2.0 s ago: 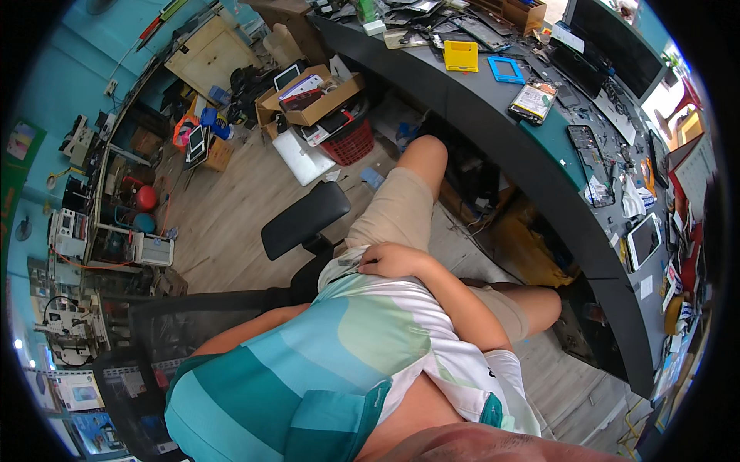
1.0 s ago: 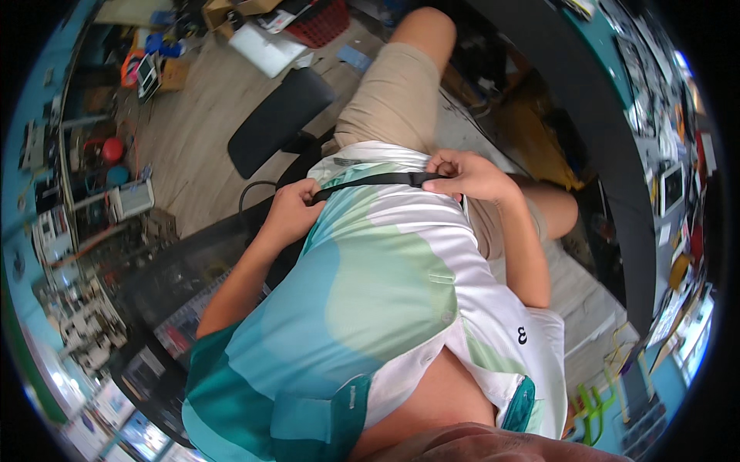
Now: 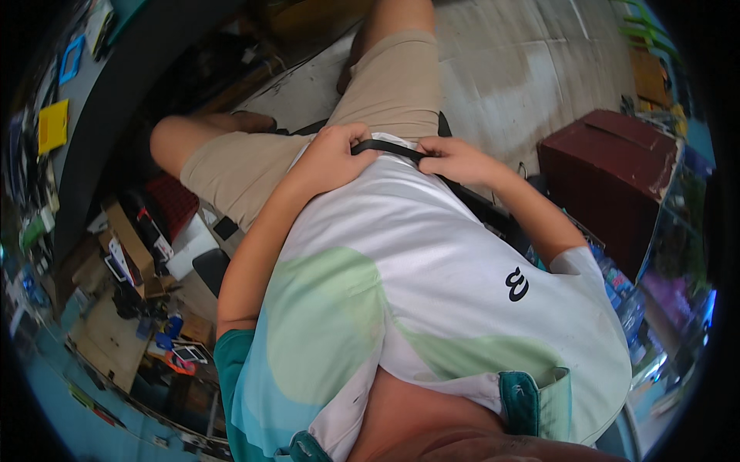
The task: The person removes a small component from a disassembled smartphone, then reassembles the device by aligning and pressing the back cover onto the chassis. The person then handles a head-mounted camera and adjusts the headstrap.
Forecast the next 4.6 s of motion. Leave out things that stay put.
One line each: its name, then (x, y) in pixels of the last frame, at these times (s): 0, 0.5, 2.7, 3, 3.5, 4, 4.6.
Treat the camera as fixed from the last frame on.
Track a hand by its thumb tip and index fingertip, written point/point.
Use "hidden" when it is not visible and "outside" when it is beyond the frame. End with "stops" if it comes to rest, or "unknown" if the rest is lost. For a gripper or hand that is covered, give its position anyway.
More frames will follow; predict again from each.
black device with cable and strapped mesh pouch: hidden hidden (303, 229) (299, 226) (292, 229) (297, 229) (302, 213)
left hand: (375, 155)/(364, 151) (395, 163)/(384, 153) (253, 249)/(249, 211) (312, 237)/(277, 212) (311, 236)/(271, 212) (320, 242)/(265, 231) (287, 267)/(265, 239)
right hand: (418, 168)/(417, 161) (437, 215)/(431, 204) (310, 196)/(312, 191) (359, 149)/(335, 155) (302, 209)/(282, 204) (322, 209)/(278, 215) (341, 181)/(288, 188)

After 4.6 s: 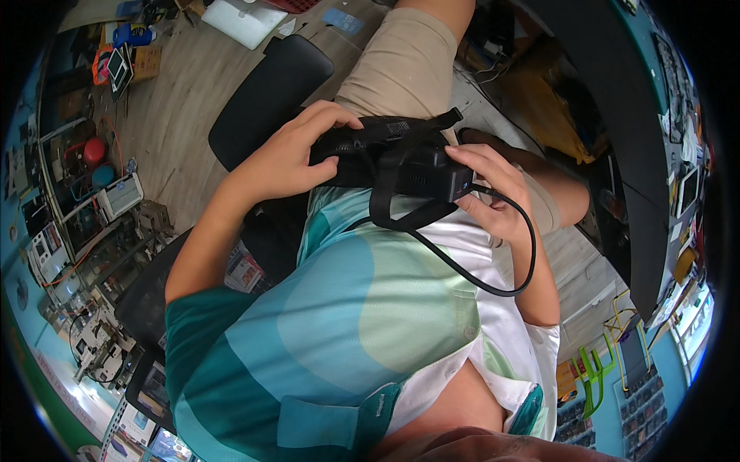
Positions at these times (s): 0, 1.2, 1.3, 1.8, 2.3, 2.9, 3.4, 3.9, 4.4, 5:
black device with cable and strapped mesh pouch: (416, 169) (400, 162) (399, 163) (396, 165) (401, 155) (393, 150) (364, 155) (366, 147) (384, 135) (389, 137)
left hand: (328, 161)/(357, 126) (357, 141)/(356, 123) (352, 138)/(343, 127) (298, 155)/(285, 152) (347, 150)/(386, 117) (358, 168)/(372, 117) (355, 174)/(361, 122) (332, 166)/(353, 114) (324, 147)/(343, 110) (329, 154)/(327, 135)
right hand: (462, 203)/(450, 155) (443, 167)/(435, 138) (444, 167)/(435, 140) (448, 160)/(436, 133) (438, 169)/(422, 113) (451, 149)/(446, 134) (426, 175)/(424, 133) (436, 149)/(433, 133) (433, 179)/(432, 131) (458, 179)/(448, 154)

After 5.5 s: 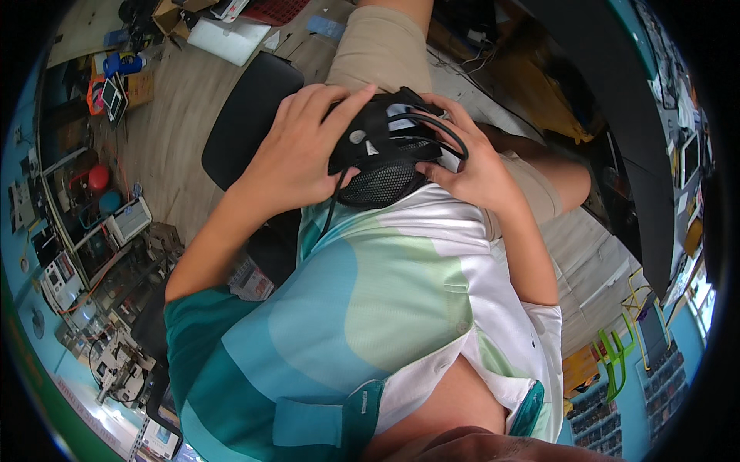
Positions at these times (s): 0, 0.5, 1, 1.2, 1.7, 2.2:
black device with cable and strapped mesh pouch: (379, 144) (377, 155) (373, 155) (378, 152) (379, 158) (368, 166)
left hand: (346, 164)/(368, 93) (355, 183)/(366, 114) (343, 194)/(362, 116) (343, 200)/(374, 126) (345, 204)/(378, 136) (329, 218)/(374, 152)
right hand: (425, 163)/(416, 115) (418, 126)/(433, 98) (414, 132)/(417, 108) (414, 157)/(411, 105) (431, 142)/(420, 94) (421, 128)/(415, 109)

